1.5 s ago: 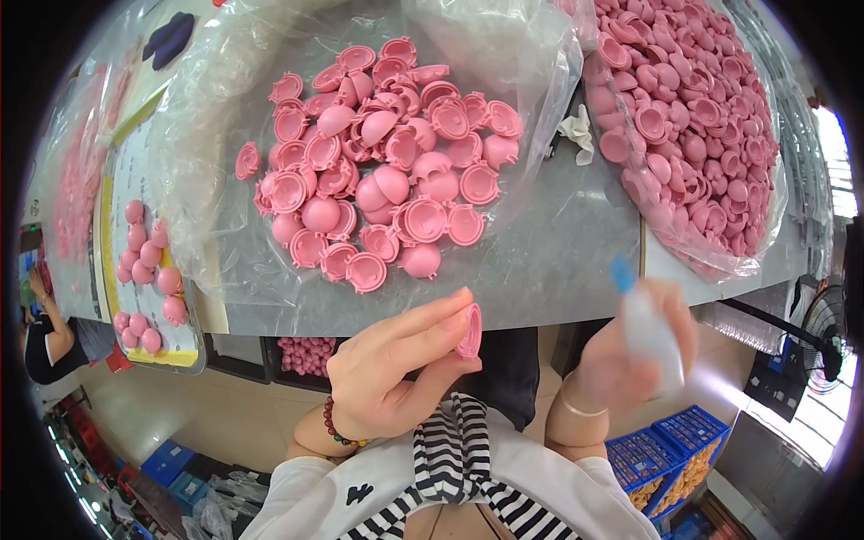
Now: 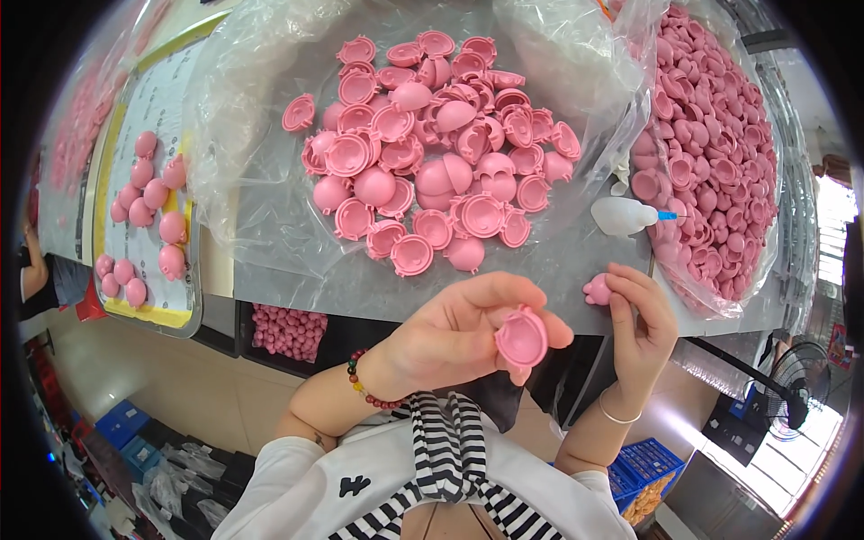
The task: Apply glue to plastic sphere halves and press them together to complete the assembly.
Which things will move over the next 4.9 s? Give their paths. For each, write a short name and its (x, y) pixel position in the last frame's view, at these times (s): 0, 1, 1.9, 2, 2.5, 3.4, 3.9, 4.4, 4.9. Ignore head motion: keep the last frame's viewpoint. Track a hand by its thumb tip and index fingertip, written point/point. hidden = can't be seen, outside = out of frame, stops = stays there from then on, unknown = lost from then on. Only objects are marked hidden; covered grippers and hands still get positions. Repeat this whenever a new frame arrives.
white glue bottle with blue nozzle: (625, 216) (625, 216) (625, 216) (625, 216) (625, 216) (642, 248) (638, 283) (635, 318) (527, 360)
pink sphere half with tabs: (521, 339) (542, 338) (549, 346) (546, 344) (540, 346) (507, 331) (206, 235) (150, 235) (150, 235)
pink notched sphere half: (598, 289) (609, 294) (561, 343) (558, 342) (550, 343) (508, 329) (206, 233) (150, 235) (150, 235)
pink sphere half with tabs: (354, 219) (354, 219) (354, 219) (354, 219) (354, 219) (354, 219) (354, 219) (355, 223) (335, 280)
left hand: (478, 344)/(532, 289) (511, 335)/(559, 288) (539, 372)/(555, 316) (544, 375)/(560, 309) (541, 375)/(557, 314) (476, 329)/(541, 298) (212, 258)/(187, 220) (353, 240)/(348, 211) (309, 296)/(324, 267)
right hand: (611, 299)/(616, 280) (606, 315)/(624, 280) (554, 352)/(579, 327) (554, 350)/(572, 333) (547, 351)/(568, 349) (627, 257)/(644, 239) (633, 291)/(642, 265) (629, 327)/(642, 294) (521, 372)/(517, 322)

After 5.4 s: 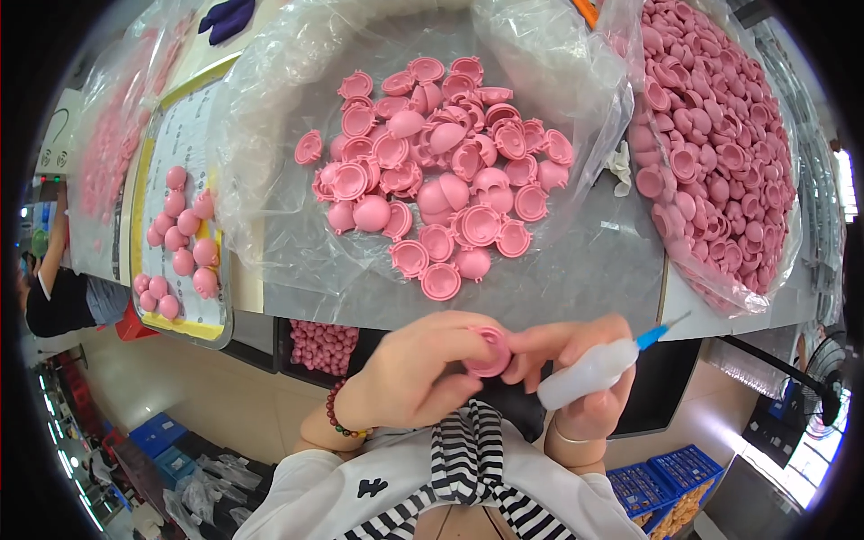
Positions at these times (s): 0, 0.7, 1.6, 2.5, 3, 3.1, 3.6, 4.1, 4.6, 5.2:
white glue bottle with blue nozzle: (591, 373) (632, 422) (619, 418) (646, 332) (624, 221) stops
pink sphere half with tabs: (487, 351) (520, 346) (522, 351) (507, 348) (495, 374) (499, 376) (503, 365) (530, 365) (512, 347) (528, 336)
pink notched sphere half: hidden hidden hidden hidden hidden hidden hidden hidden (594, 298) (604, 338)
left hand: (477, 380)/(481, 350) (499, 380)/(510, 313) (499, 384)/(512, 321) (492, 367)/(502, 321) (454, 370)/(513, 336) (461, 375)/(517, 343) (467, 370)/(521, 314) (506, 399)/(545, 324) (487, 356)/(526, 307) (514, 369)/(518, 299)
right hand: (597, 397)/(568, 341) (615, 491)/(628, 387) (600, 494)/(603, 377) (648, 372)/(662, 299) (616, 234)/(655, 198) (640, 246)/(683, 216) (711, 253)/(721, 237) (735, 267)/(735, 256) (607, 316)/(607, 280) (582, 351)/(608, 311)

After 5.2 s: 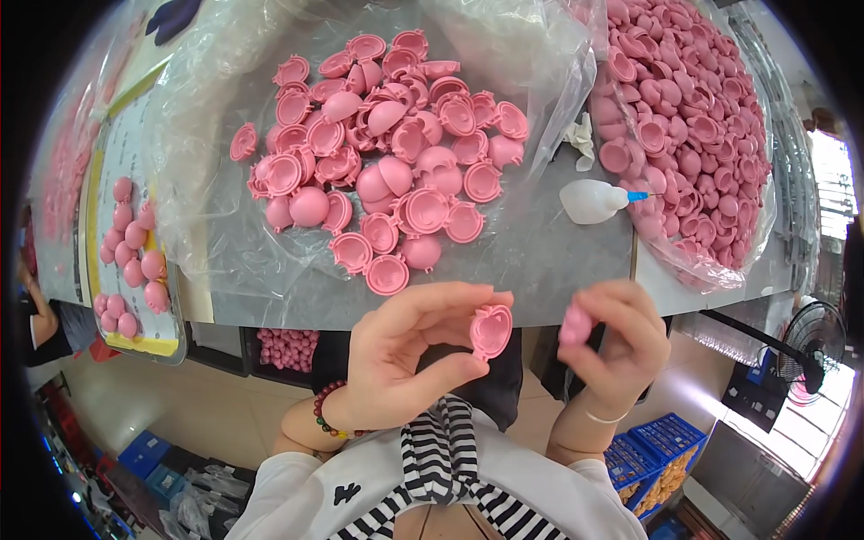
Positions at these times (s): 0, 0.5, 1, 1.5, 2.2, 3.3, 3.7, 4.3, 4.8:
white glue bottle with blue nozzle: (594, 201) (594, 201) (594, 201) (594, 201) (615, 259) (634, 339) (608, 437) (601, 436) (602, 423)
pink sphere half with tabs: (490, 331) (501, 349) (503, 346) (491, 355) (385, 351) (140, 276) stops
pink notched sphere half: (575, 327) (517, 346) (509, 351) (500, 352) (383, 348) (140, 276) stops
pink sphere half with tabs: (279, 212) (279, 212) (279, 212) (279, 212) (279, 212) (214, 257) (477, 355) stops
left hand: (479, 366)/(477, 290) (487, 370)/(503, 319) (503, 387)/(508, 311) (492, 385)/(497, 327) (320, 376)/(409, 306) (226, 283)/(211, 245) (456, 398)/(471, 326) (461, 396)/(470, 329) (463, 398)/(464, 330)
right hand: (552, 340)/(578, 297) (508, 360)/(528, 324) (508, 355)/(529, 352) (502, 371)/(509, 362) (609, 260)/(613, 226) (648, 369)/(636, 304) (592, 513)/(604, 392) (586, 508)/(583, 386) (593, 499)/(594, 366)

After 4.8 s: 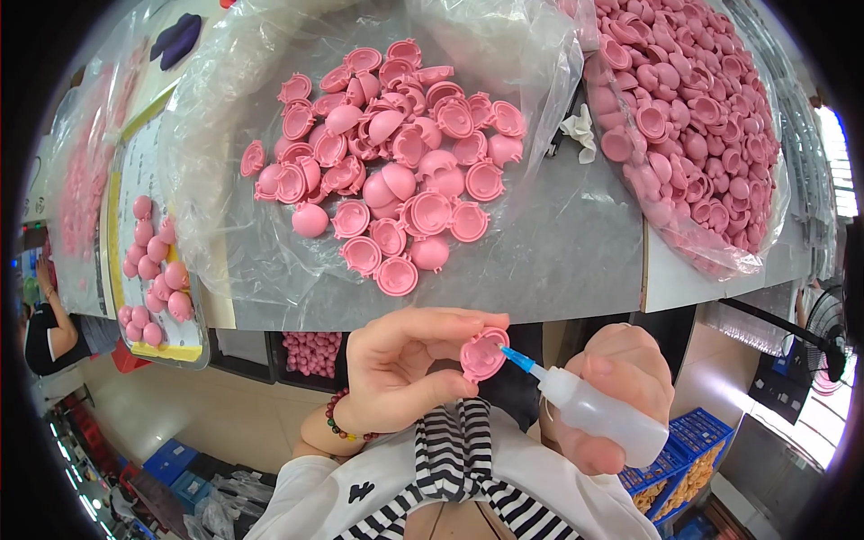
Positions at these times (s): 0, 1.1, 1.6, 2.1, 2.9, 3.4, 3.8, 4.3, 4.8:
white glue bottle with blue nozzle: (603, 414) (590, 199) (590, 199) (590, 199) (590, 199) (590, 199) (590, 199) (622, 240) (611, 239)
pink sphere half with tabs: (483, 354) (442, 340) (448, 367) (467, 371) (511, 348) (496, 351) (450, 357) (452, 342) (463, 359)
pink notched sphere half: hidden hidden (694, 201) (582, 272) (523, 344) (505, 345) (449, 357) (452, 341) (460, 357)
left hand: (472, 393)/(470, 326) (390, 338)/(454, 288) (406, 379)/(448, 324) (421, 387)/(469, 327) (508, 372)/(512, 317) (502, 376)/(506, 320) (395, 325)/(482, 352) (410, 356)/(481, 322) (432, 388)/(480, 318)
right hand: (598, 494)/(597, 357) (701, 207)/(716, 189) (703, 211)/(702, 206) (570, 273)/(582, 262) (518, 348)/(533, 319) (509, 363)/(520, 360) (599, 231)/(638, 195) (613, 243)/(624, 220) (602, 242)/(612, 221)

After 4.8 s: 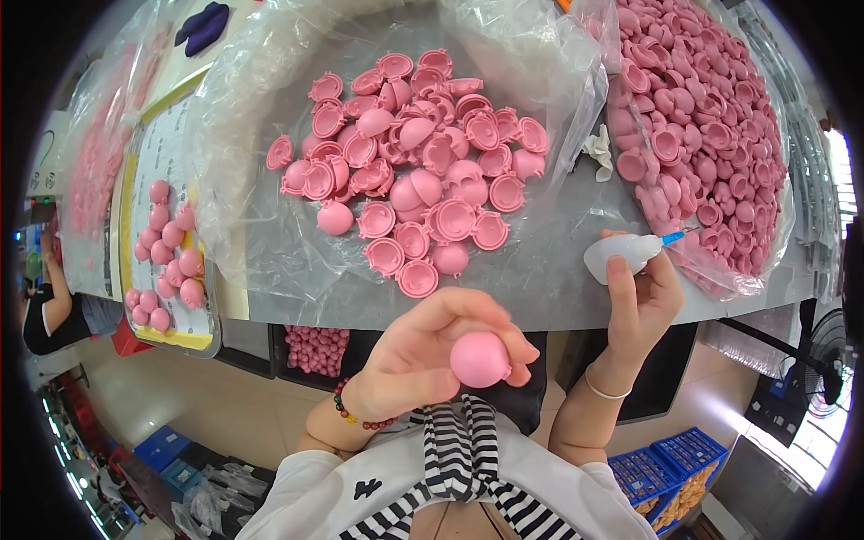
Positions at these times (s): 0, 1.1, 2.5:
pink sphere half with tabs: (481, 360) (181, 267) (175, 263)
pink notched sphere half: (478, 359) (181, 267) (175, 263)
left hand: (451, 387)/(498, 323) (191, 262)/(183, 245) (344, 230)/(317, 213)

